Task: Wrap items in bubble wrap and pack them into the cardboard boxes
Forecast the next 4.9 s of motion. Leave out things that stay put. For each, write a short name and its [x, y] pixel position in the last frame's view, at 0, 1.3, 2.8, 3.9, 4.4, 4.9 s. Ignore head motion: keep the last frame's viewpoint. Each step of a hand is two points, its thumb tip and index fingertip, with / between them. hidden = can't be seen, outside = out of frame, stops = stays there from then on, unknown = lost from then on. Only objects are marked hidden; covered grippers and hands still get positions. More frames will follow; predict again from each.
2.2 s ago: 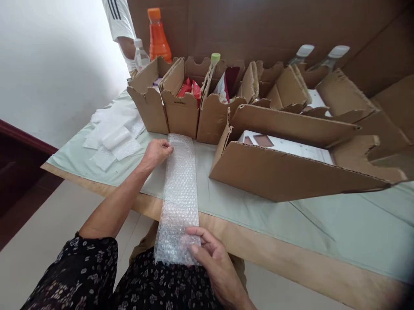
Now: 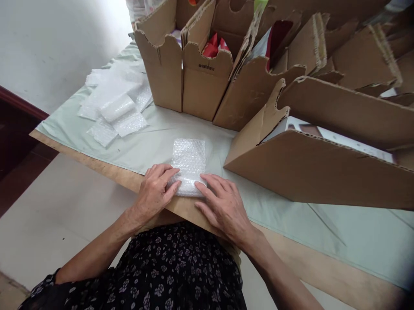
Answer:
bubble wrap strip: [188, 170] [309, 236] [300, 118] outside outside outside
cardboard box with white carton: [323, 151] [323, 151] [319, 161] outside outside outside
left hand: [178, 179]/[181, 171] [243, 226]/[238, 173] unknown
right hand: [198, 197]/[195, 185] [307, 238]/[293, 217] [403, 214]/[395, 196] outside unknown

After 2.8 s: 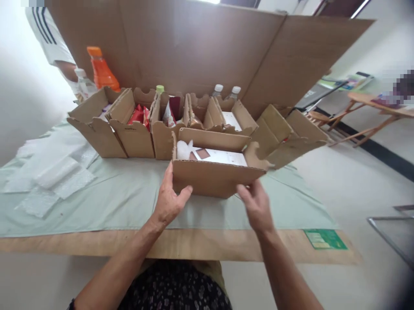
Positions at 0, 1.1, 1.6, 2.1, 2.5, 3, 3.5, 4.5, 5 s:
bubble wrap strip: [184, 151] [239, 173] [277, 174] [291, 169] [265, 136] [264, 134] hidden hidden hidden
cardboard box with white carton: [217, 168] [261, 181] [272, 172] [286, 163] [266, 141] [265, 135] stops
cardboard box with white carton: [233, 118] [233, 118] [233, 118] [233, 118] [233, 118] [233, 118] [233, 118] [232, 133] [274, 212]
right hand: [245, 186]/[246, 177] [299, 182]/[285, 172] unknown

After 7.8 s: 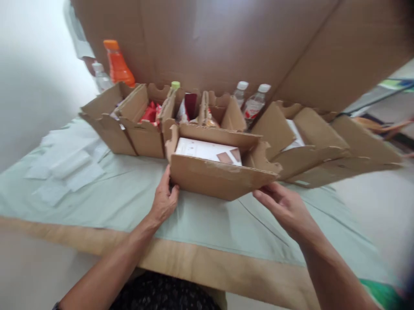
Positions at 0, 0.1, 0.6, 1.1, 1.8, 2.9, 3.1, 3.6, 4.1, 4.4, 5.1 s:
bubble wrap strip: [70, 164] [70, 164] [63, 164] [27, 173] [175, 255] [181, 218] [182, 224] [189, 221] [184, 216] [181, 215] [144, 235]
right hand: [252, 192]/[249, 187] [247, 199]/[244, 193] [227, 223]/[224, 216] [226, 223]/[225, 215] [191, 246]/[194, 239] [233, 214]/[234, 200] [196, 220]/[195, 203] [234, 234]/[234, 221] [232, 231]/[229, 216] [235, 216]/[238, 208] [149, 308]/[169, 250]

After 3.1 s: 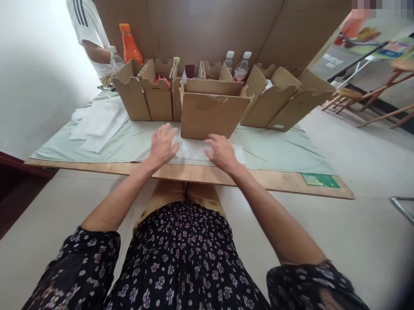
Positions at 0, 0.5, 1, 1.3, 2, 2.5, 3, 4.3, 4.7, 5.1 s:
bubble wrap strip: [197, 152] [202, 153] [199, 151] [196, 152] [173, 160] [168, 148] [166, 141] [170, 142] [173, 148] [171, 152]
left hand: [175, 145]/[174, 130] [182, 154]/[181, 144] [164, 152]/[163, 144] [161, 148]/[157, 146] [167, 131]/[161, 112] [159, 159]/[160, 152] [160, 157]/[157, 143] [163, 149]/[164, 146] [166, 152]/[167, 148] [164, 152]/[164, 140]
right hand: [207, 150]/[205, 142] [234, 156]/[233, 153] [232, 156]/[230, 152] [234, 148]/[236, 146] [186, 185]/[191, 167] [183, 158]/[183, 145] [178, 162]/[169, 157] [179, 151]/[175, 147] [181, 150]/[176, 149] [177, 152]/[176, 150]

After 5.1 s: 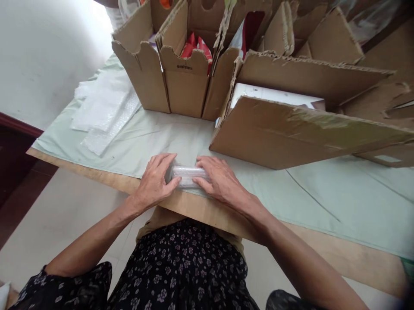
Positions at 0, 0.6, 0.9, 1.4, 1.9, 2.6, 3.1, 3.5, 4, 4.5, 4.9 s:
cardboard box with white carton: [298, 116] [298, 116] [300, 118] [302, 114] [286, 96] [396, 157] [400, 186] [395, 165] [367, 110] [373, 90] [362, 44]
bubble wrap strip: [188, 177] hidden [400, 117] [353, 121] hidden hidden hidden hidden hidden hidden hidden
left hand: [177, 175]/[179, 155] [273, 154]/[303, 92] [258, 126]/[295, 95] [238, 135]/[228, 83] [234, 164]/[217, 114] [295, 170]/[290, 132] [303, 170]/[292, 135] [325, 198]/[325, 156] [290, 173]/[294, 147] [285, 179]/[289, 149] [287, 181]/[297, 156]

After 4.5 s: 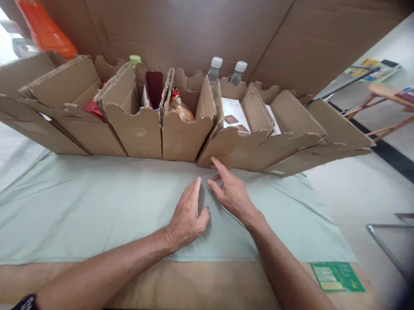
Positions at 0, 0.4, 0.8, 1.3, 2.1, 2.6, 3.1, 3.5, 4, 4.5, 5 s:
cardboard box with white carton: [236, 127] [215, 100] stops
cardboard box with snack bag: [187, 117] [187, 117] [187, 134] [245, 265] [192, 158] [197, 158] stops
square bubble wrap sheet: outside outside outside outside outside outside [101, 224] [126, 248] [131, 247] [116, 273] [124, 264]
left hand: [203, 207]/[201, 177] [204, 209]/[207, 182] [187, 214]/[185, 189] [155, 268]/[146, 224] [138, 208]/[143, 188] outside [64, 274]/[86, 260] [86, 286]/[110, 276] [86, 242]/[101, 230] [78, 275]/[91, 238] [124, 254]/[127, 213]
right hand: [209, 180]/[207, 158] [212, 162]/[207, 146] [200, 157]/[195, 156] outside/[338, 281] unknown

